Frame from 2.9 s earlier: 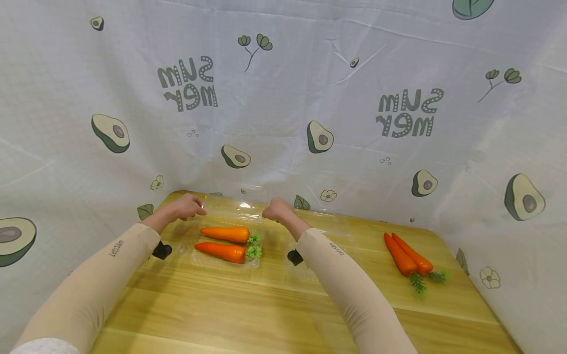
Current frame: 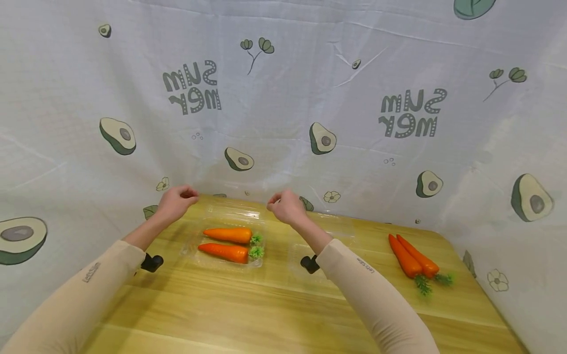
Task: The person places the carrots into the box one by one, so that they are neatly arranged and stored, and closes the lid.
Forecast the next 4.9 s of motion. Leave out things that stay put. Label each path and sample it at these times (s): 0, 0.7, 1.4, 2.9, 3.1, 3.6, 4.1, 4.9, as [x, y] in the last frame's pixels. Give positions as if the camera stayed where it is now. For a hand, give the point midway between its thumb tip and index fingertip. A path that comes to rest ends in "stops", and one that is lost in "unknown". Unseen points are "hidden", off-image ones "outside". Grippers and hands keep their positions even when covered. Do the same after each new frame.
clear plastic clamshell box: [230, 228] [229, 231] [226, 235] stops
left hand: [207, 198] [201, 206] [199, 213] [197, 226] [196, 226] [197, 231] [195, 241] [193, 254]
right hand: [277, 207] [276, 217] [275, 230] [276, 252] [274, 251] [280, 251] [278, 256] [272, 265]

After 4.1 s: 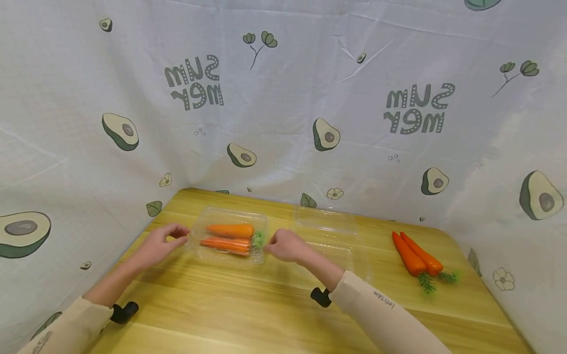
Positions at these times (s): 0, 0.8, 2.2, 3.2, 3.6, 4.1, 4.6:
left hand: [197, 237] [196, 250] [198, 250] [197, 249] [196, 248] [192, 239] [199, 225]
right hand: [280, 253] [274, 263] [266, 261] [262, 260] [268, 259] [268, 260] [272, 254]

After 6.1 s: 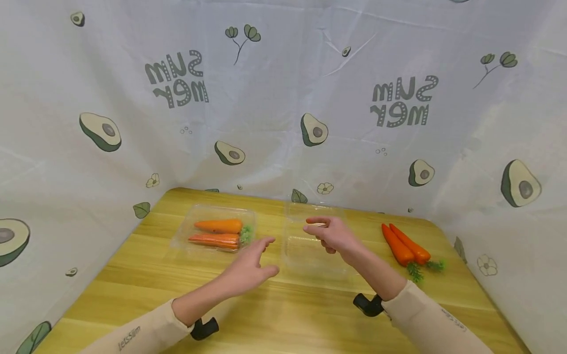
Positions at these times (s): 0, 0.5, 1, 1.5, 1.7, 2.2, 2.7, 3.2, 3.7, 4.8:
left hand: [287, 254] [293, 253] [293, 251] [295, 247] [296, 248] [297, 249] [298, 250] stops
right hand: [314, 227] [331, 224] [348, 223] [362, 221] [366, 220] [380, 220] [395, 223] [402, 229] [408, 236] [417, 249]

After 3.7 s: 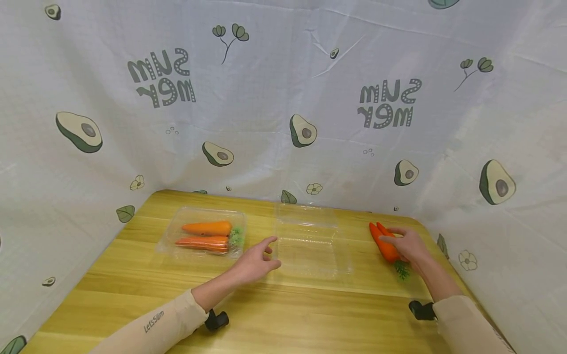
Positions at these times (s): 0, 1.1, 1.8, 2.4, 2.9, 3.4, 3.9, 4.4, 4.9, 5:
orange carrot with green top: [385, 247] [385, 247] [385, 247] [385, 248] [384, 247] [382, 246] [378, 241] [372, 233] [366, 230] [364, 229]
right hand: [395, 234] [403, 247] [407, 254] [405, 257] [404, 258] [402, 255] [400, 248] [395, 242] [388, 237] [386, 236]

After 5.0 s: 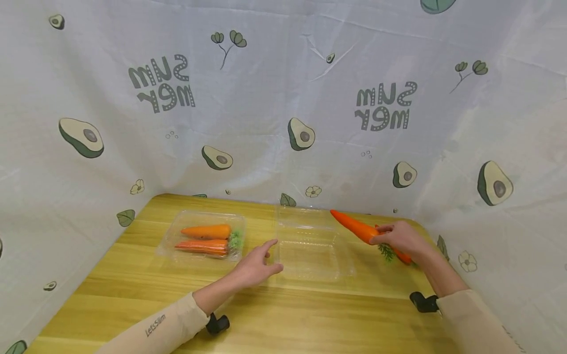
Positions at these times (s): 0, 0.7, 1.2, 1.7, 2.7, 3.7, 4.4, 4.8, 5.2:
orange carrot with green top: [358, 228] [339, 231] [327, 236] [317, 237] [308, 245] stops
right hand: [384, 238] [364, 237] [353, 240] [342, 241] [334, 247] [334, 246] [338, 236] [351, 229] [368, 227]

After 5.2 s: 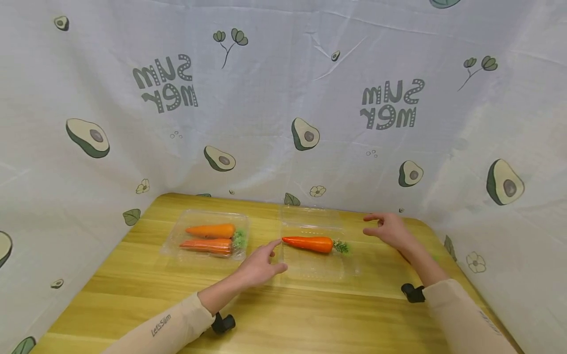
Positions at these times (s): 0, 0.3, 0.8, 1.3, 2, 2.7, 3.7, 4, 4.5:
right hand: [374, 227] [385, 227] [401, 229] [412, 233] [420, 240] [423, 246] [425, 254] stops

